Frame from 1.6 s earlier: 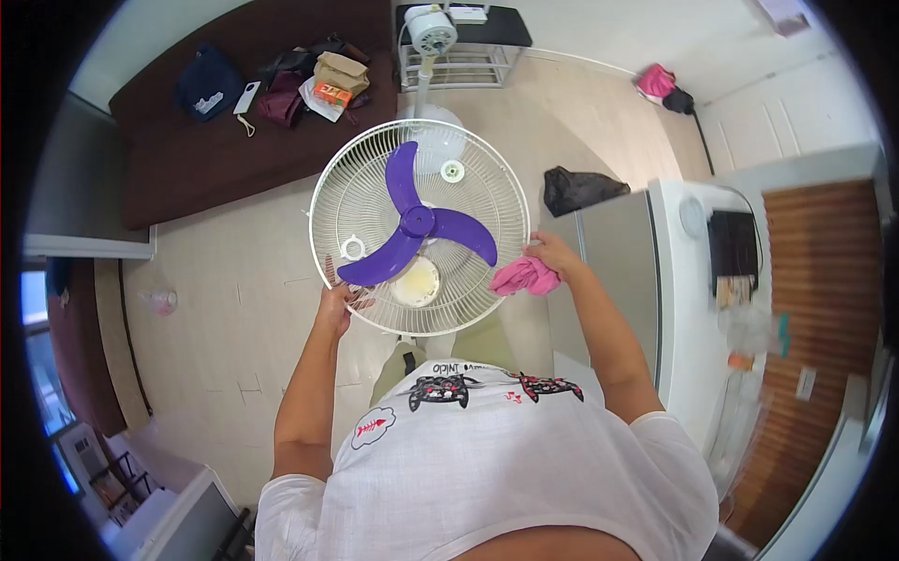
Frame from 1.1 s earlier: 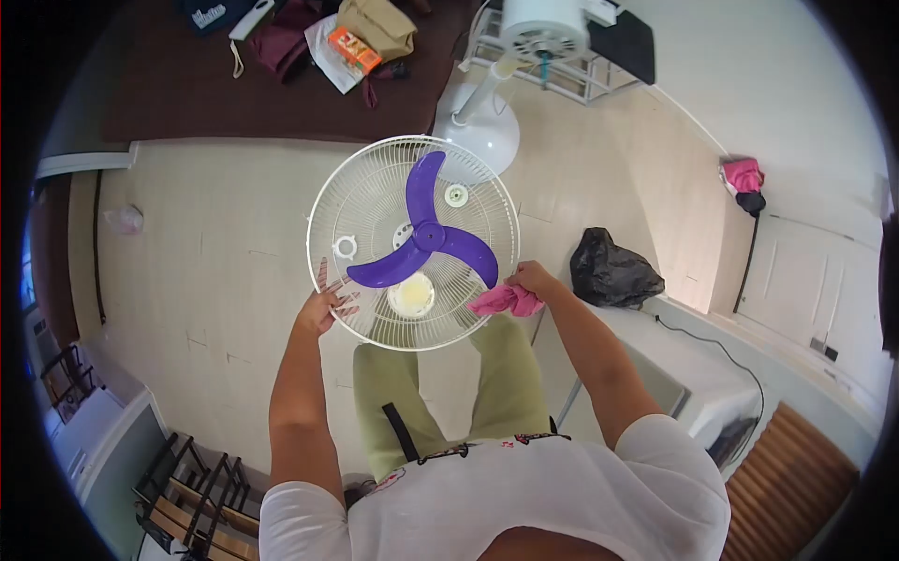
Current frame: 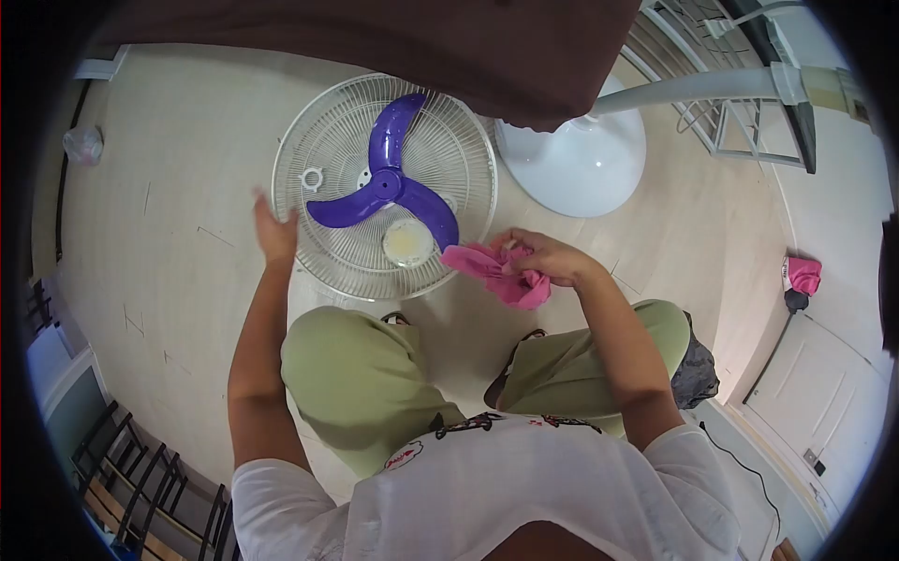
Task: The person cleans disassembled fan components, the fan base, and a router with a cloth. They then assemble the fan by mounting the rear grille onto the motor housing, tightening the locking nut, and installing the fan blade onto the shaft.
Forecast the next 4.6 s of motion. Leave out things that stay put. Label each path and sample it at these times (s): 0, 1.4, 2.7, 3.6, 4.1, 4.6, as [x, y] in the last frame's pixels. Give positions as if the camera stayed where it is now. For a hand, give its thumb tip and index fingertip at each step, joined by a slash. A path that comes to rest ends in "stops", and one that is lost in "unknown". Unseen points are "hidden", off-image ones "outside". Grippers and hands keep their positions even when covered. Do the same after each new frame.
purple fan blade: [386, 184] [375, 225] [209, 244] [392, 280] [218, 302] [265, 285]
pink cloth: [503, 273] [411, 191] [364, 305] [379, 104] [488, 240] [505, 228]
left hand: [291, 204]/[257, 185] [397, 241]/[339, 188] [203, 227]/[198, 209] [393, 281]/[300, 174] [220, 298]/[194, 280] [252, 283]/[229, 286]
right hand: [504, 259]/[493, 248] [402, 231]/[394, 173] [344, 313]/[349, 289] [379, 22]/[398, 22] [457, 205]/[472, 212] [483, 189]/[502, 200]

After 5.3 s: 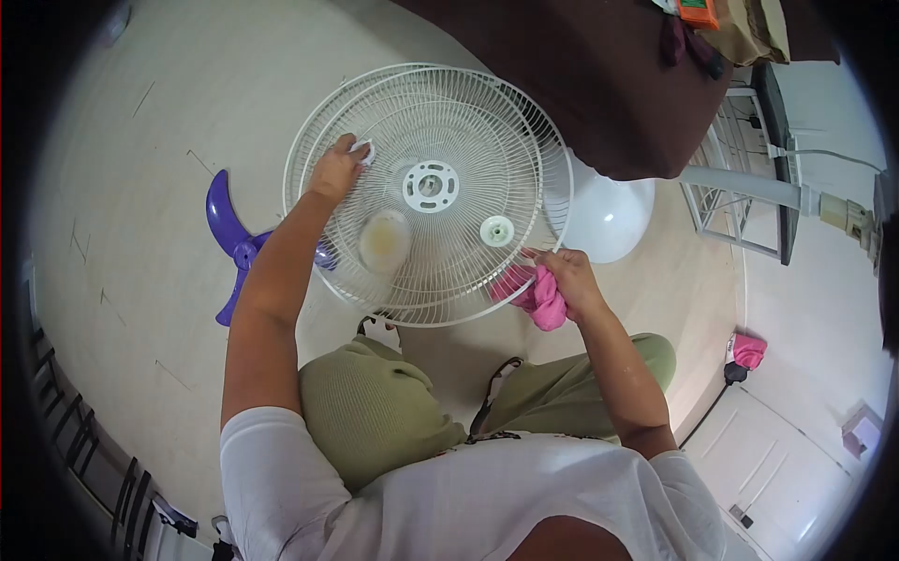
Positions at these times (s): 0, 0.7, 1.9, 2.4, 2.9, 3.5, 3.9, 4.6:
pink cloth: [539, 296] [531, 305] [540, 287] [540, 225] [454, 177] [462, 178] [462, 178] [433, 206]
round yellowed grille center cap: [385, 241] [385, 241] [361, 136] [371, 145] [410, 173] [409, 175] [415, 182] [411, 219]
white ring locking nut: [362, 151] [266, 169] [278, 176] stops
left hand: [355, 165]/[366, 144] [274, 169]/[258, 147] [357, 131]/[352, 121] [371, 137]/[367, 126] [412, 165]/[411, 158] [414, 167]/[413, 157] [421, 168]/[422, 154] [417, 191]/[426, 154]
right hand: [539, 256]/[531, 263] [538, 271]/[530, 281] [532, 247]/[545, 262] [549, 190]/[545, 194] [457, 156]/[452, 138] [461, 147]/[451, 137] [458, 150]/[447, 147] [441, 183]/[432, 169]

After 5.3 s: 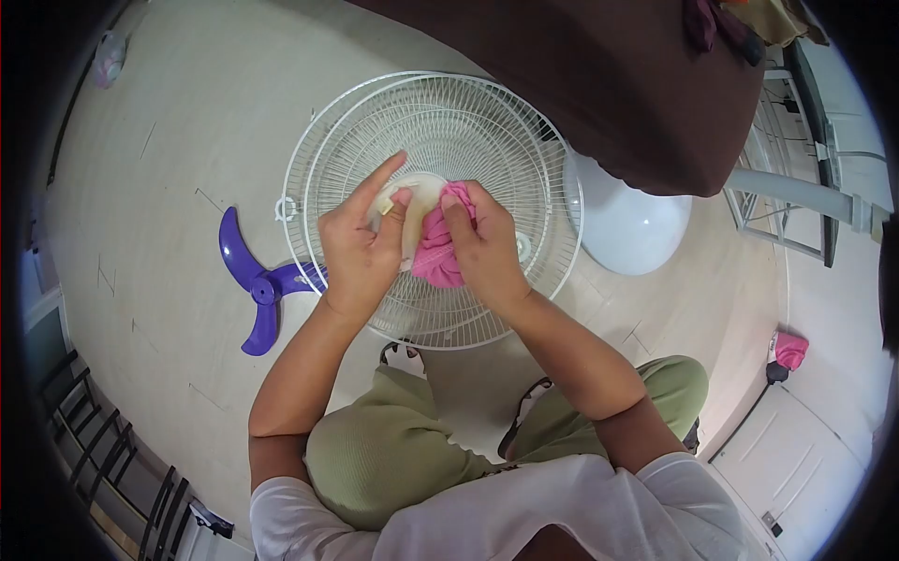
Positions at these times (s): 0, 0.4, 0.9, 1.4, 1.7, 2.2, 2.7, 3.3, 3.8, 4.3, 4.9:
pink cloth: [442, 241] [446, 260] [424, 265] [464, 249] [432, 292] [455, 221] [471, 220] [446, 261] [504, 221] [426, 182] [561, 262]
round yellowed grille center cap: [410, 217] [405, 225] [410, 209] [415, 247] [415, 215] [416, 219] [408, 223] [422, 202] [419, 200] [398, 212] [291, 230]
left hand: [408, 190]/[398, 156] [400, 191]/[392, 155] [394, 183]/[365, 139] [414, 199]/[422, 180] [389, 173]/[394, 156] [393, 172]/[398, 159] [388, 178]/[396, 165] [389, 162]/[395, 135] [382, 169]/[375, 138] [405, 179]/[437, 155] [296, 219]/[296, 201]
right hand: [447, 198]/[446, 198] [450, 211]/[452, 217] [444, 218]/[443, 216] [455, 222]/[451, 214] [436, 239]/[432, 235] [471, 229]/[453, 206] [476, 244]/[457, 221] [456, 265]/[442, 233] [511, 195]/[505, 170] [433, 204]/[446, 159] [561, 237]/[570, 234]

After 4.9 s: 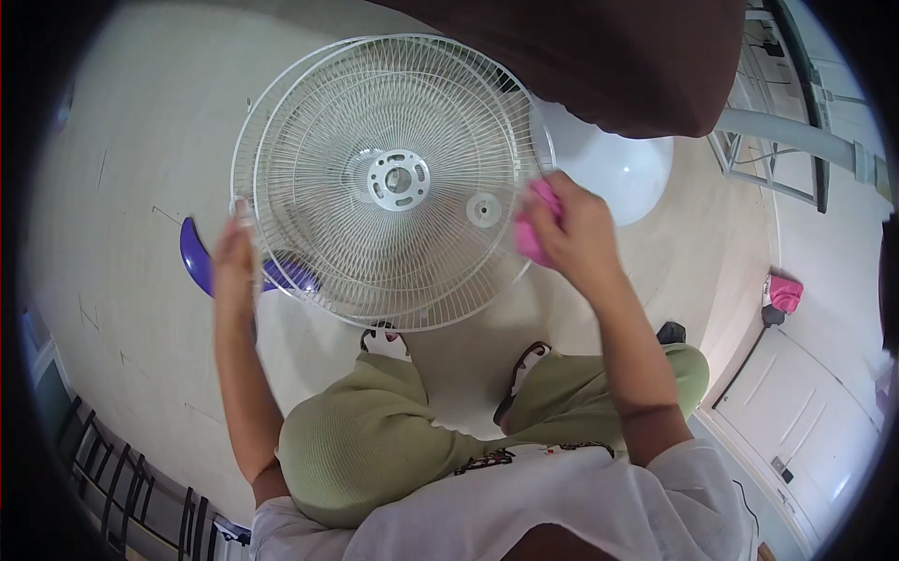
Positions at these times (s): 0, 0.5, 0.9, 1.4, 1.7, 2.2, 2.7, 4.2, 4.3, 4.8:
white rear fan grille with handle: [399, 181] [399, 181] [388, 180] [379, 180] [372, 187] hidden hidden hidden hidden hidden
pink cloth: [535, 222] [561, 242] stops
round yellowed grille center cap: [242, 231] [217, 246] stops
small white blade knob: [483, 210] [477, 210] [554, 203] [494, 189] [455, 182] [386, 172] stops
left hand: [243, 219]/[242, 200] [242, 226]/[222, 210] [256, 214]/[233, 184] [264, 202]/[240, 178] [446, 357]/[439, 234] [200, 555]/[79, 379] unknown
right hand: [530, 194]/[540, 190] [476, 219]/[475, 191] [544, 210]/[551, 180] [532, 201]/[539, 200] [544, 232]/[546, 227] [446, 193]/[447, 181] [733, 174]/[628, 195] [867, 392]/[878, 323] [857, 399]/[873, 335] unknown

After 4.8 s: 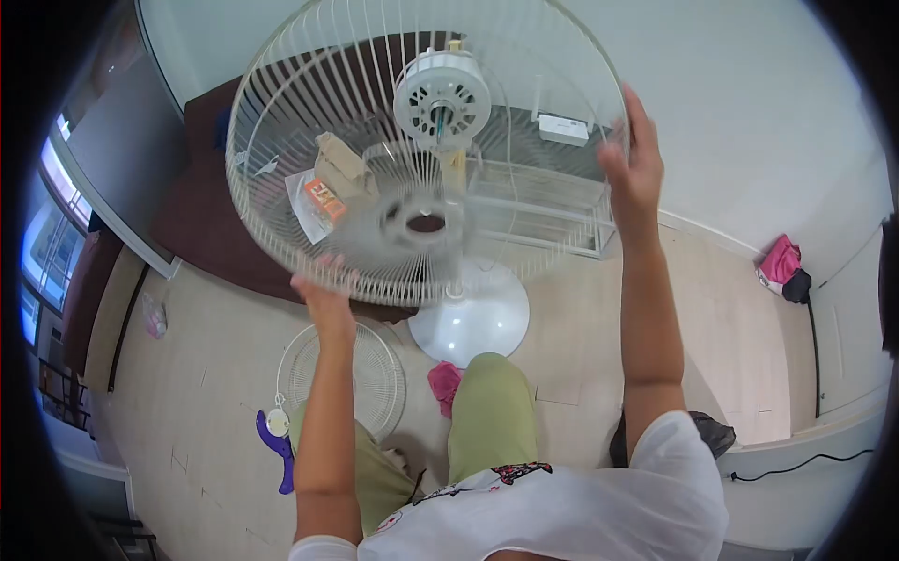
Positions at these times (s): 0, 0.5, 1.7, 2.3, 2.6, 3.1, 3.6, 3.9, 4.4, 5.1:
white rear fan grille with handle: [424, 175] [447, 97] [461, 319] [442, 155] [405, 155] [416, 123] [433, 109] [445, 109] [462, 141] [480, 177]
left hand: [298, 272]/[312, 250] [338, 180]/[352, 179] [446, 303]/[493, 266] [268, 172]/[278, 146] [244, 164]/[256, 146] [237, 158]/[247, 135] [265, 110]/[271, 96] [330, 130]/[301, 100] unknown
right hand: [596, 144]/[625, 90] [589, 47]/[619, 29] [585, 287]/[602, 261] [633, 114]/[624, 119] [610, 101]/[602, 111] [614, 42]/[611, 51] [596, 55]/[589, 61] [588, 35]/[585, 44] unknown

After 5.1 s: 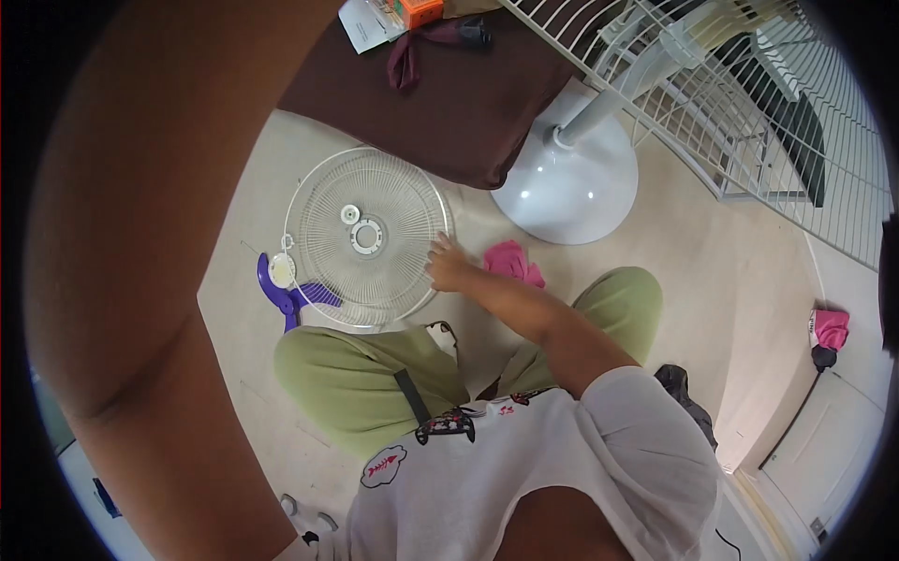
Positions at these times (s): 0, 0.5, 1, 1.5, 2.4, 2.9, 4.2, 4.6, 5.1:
white rear fan grille with handle: [744, 91] [779, 96] [765, 63] [805, 58] hidden hidden hidden hidden hidden
white front fan grille: [367, 237] [411, 235] stops
white ring locking nut: [287, 241] [287, 241] [283, 241] [279, 241] [420, 215] [841, 203] [856, 209] [852, 199] [850, 202]
right hand: [432, 275]/[428, 261] [587, 158]/[597, 149] [725, 144]/[708, 110] [751, 150]/[743, 121] [504, 238]/[513, 191] unknown

